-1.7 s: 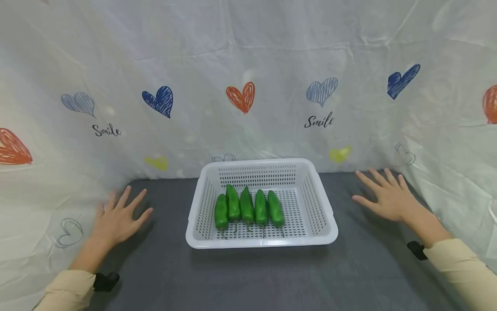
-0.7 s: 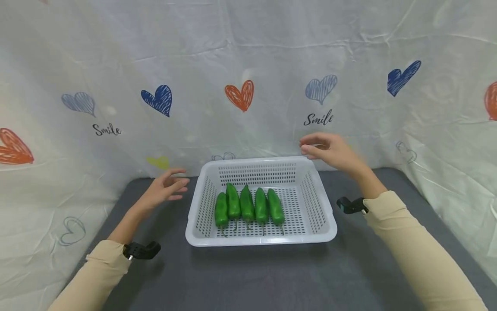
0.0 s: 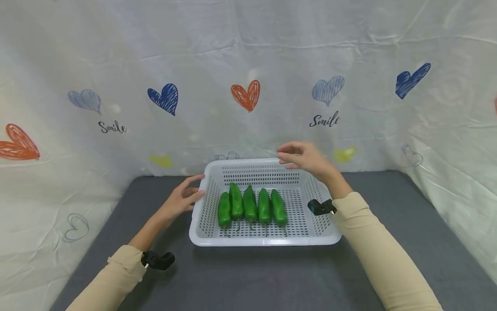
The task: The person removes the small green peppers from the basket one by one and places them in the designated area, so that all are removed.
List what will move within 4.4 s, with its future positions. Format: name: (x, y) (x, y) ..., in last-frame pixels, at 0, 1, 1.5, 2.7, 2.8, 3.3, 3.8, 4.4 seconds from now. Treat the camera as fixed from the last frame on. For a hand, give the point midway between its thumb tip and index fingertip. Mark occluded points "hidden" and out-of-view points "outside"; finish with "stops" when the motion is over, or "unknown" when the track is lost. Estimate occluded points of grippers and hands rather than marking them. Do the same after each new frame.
right hand: (278, 154) (263, 176) (267, 186) (267, 195) (267, 196) (267, 195) (268, 196) (264, 190)

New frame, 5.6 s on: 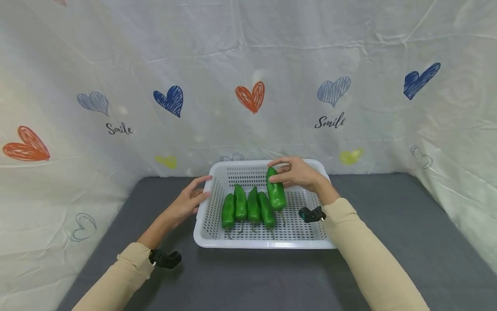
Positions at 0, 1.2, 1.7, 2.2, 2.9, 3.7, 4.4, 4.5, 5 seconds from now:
small green pepper: (276, 189) (312, 179) (331, 175) (352, 170) (354, 187) (347, 197) stops
right hand: (268, 173) (308, 161) (329, 157) (352, 153) (352, 170) (343, 181) (342, 185) stops

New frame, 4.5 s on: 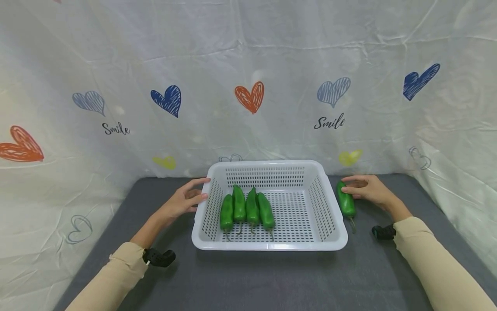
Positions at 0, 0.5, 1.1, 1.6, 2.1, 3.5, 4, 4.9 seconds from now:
right hand: (341, 186) (342, 186) (350, 174) (342, 163) (314, 149) (264, 165) (258, 186) (258, 197)

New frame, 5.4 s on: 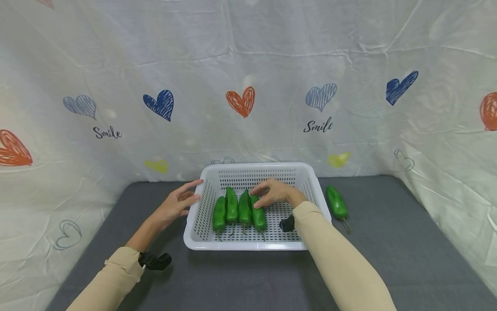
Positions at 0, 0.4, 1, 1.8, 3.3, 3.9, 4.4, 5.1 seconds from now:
small green pepper: (259, 213) (259, 213) (259, 213) (260, 214) (263, 214) (264, 210) (263, 207) (262, 187)
right hand: (251, 200) (250, 200) (248, 201) (250, 202) (252, 202) (253, 198) (251, 194) (255, 173)

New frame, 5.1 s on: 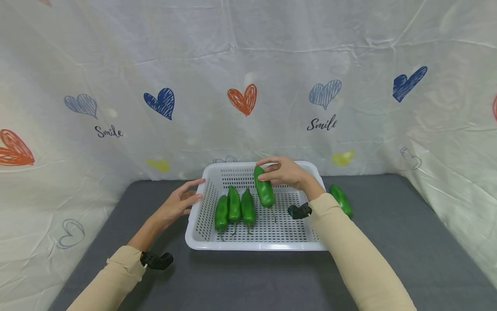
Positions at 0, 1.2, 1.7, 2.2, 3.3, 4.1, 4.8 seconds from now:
small green pepper: (264, 187) (298, 172) (328, 169) (357, 178) (366, 199) (358, 203) (359, 204)
right hand: (257, 172) (294, 155) (326, 153) (355, 161) (362, 185) (351, 189) (352, 190)

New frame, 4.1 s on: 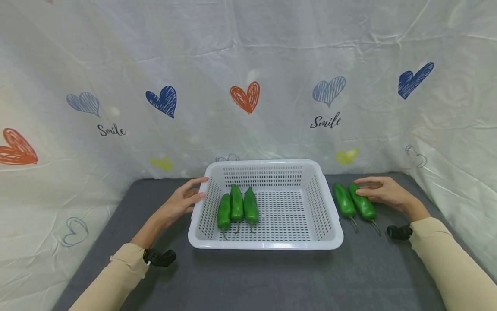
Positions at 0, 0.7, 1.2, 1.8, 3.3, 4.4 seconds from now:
right hand: (355, 188) (355, 189) (360, 180) (347, 163) (275, 153) (242, 171)

